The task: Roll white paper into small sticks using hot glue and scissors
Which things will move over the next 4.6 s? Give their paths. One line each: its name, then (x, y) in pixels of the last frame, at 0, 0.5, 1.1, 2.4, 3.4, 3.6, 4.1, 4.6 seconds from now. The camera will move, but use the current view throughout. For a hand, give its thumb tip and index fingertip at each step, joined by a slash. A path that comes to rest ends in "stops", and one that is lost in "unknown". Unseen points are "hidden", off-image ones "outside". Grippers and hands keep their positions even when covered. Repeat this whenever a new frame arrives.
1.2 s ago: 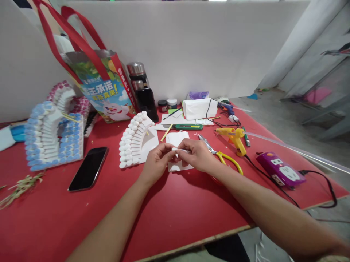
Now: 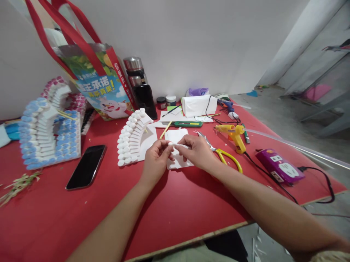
left hand: (175, 145)/(172, 146) (175, 147)/(176, 146) (177, 147)/(178, 140) (173, 145)/(173, 142) (177, 148)/(174, 144) (177, 148)/(176, 145) (175, 147)/(173, 144) (176, 148)/(173, 146)
right hand: (175, 147)/(180, 151) (178, 147)/(179, 151) (176, 146)/(180, 150) (175, 150)/(177, 146) (178, 137)/(174, 146) (177, 142)/(174, 148) (175, 146)/(176, 147) (179, 149)/(177, 154)

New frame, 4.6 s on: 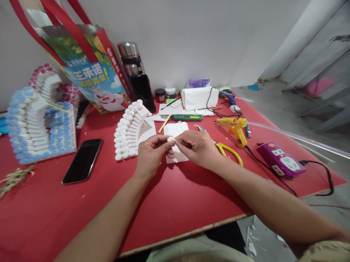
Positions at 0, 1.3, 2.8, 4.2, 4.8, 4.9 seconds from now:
left hand: (175, 141)/(172, 140) (175, 144)/(180, 142) (176, 146)/(175, 146) stops
right hand: (178, 143)/(176, 148) (175, 137)/(178, 142) (178, 144)/(179, 146) (180, 139)/(177, 139) (176, 134)/(175, 142) (176, 137)/(176, 147)

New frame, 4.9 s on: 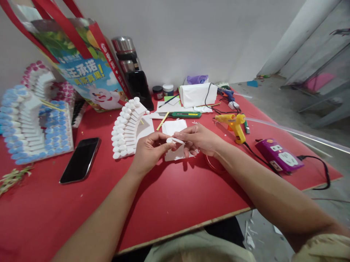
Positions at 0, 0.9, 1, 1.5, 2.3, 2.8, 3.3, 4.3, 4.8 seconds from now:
left hand: (177, 143)/(173, 142) (174, 141)/(170, 140) (174, 141)/(169, 140) (174, 144)/(171, 140) (174, 144)/(179, 138) (176, 147)/(176, 145) (174, 142)/(177, 138) (170, 140)/(170, 140) (174, 140)/(172, 142)
right hand: (174, 135)/(174, 144) (174, 141)/(175, 144) (174, 141)/(173, 144) (174, 141)/(174, 145) (176, 143)/(176, 147) (175, 145)/(174, 150) (173, 141)/(177, 145) (171, 142)/(173, 138) (173, 137)/(174, 139)

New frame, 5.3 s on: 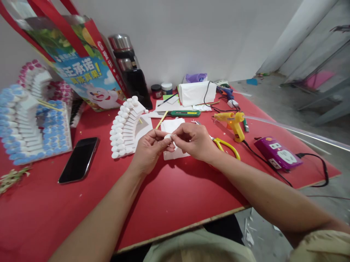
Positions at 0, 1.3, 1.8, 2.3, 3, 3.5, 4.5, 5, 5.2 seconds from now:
small rolled white paper piece: (168, 137) (164, 134) (159, 131) (158, 133) (163, 134) stops
yellow hot glue gun: (234, 122) (234, 122) (229, 112) (193, 131) (191, 134) (191, 133) (190, 134) (191, 133) (192, 131)
left hand: (173, 139)/(169, 137) (164, 135)/(162, 133) (159, 131)/(159, 132) (160, 132)/(158, 133) (165, 134)/(161, 134) stops
right hand: (172, 138)/(173, 141) (237, 134)/(244, 134) (217, 120)/(217, 123) (184, 133)/(186, 145) (182, 138)/(188, 150) (182, 137)/(189, 149) (180, 138)/(189, 151) (182, 136)/(189, 149) (183, 135)/(190, 147)

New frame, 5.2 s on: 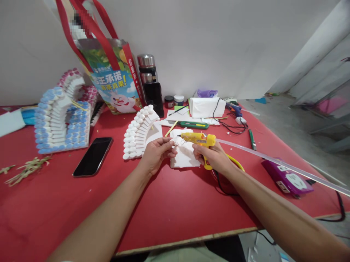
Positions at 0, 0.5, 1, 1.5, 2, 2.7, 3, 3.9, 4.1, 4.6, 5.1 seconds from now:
yellow hot glue gun: (203, 143) (205, 142) (201, 145) (202, 144) (235, 129) (234, 138) stops
left hand: (176, 142)/(173, 142) (175, 141)/(172, 142) (175, 141)/(172, 141) (175, 141)/(173, 141) (176, 142)/(173, 142) (178, 143)/(176, 143) (179, 143)/(177, 143) (181, 147)/(177, 145) (183, 148)/(178, 145) stops
right hand: (193, 145)/(198, 158) (195, 144)/(200, 158) (190, 149)/(197, 162) (191, 147)/(198, 159) (226, 130)/(227, 138) (227, 144)/(240, 152) (235, 153)/(242, 146) (186, 142)/(182, 140) (185, 143)/(183, 143) (185, 145)/(183, 148) (185, 146)/(183, 150)

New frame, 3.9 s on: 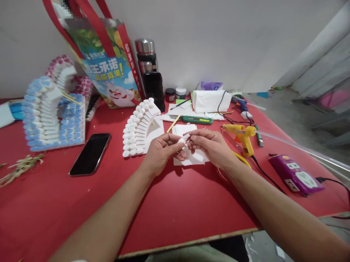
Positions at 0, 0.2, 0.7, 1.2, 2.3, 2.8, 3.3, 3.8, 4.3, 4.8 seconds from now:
right hand: (192, 138)/(188, 137) (190, 140)/(188, 140) (191, 141)/(189, 145) (191, 143)/(188, 147) (191, 147)/(182, 147) (189, 150)/(184, 153) (189, 149)/(184, 151) (189, 149)/(184, 151) (193, 147)/(181, 140) (188, 142)/(188, 141)

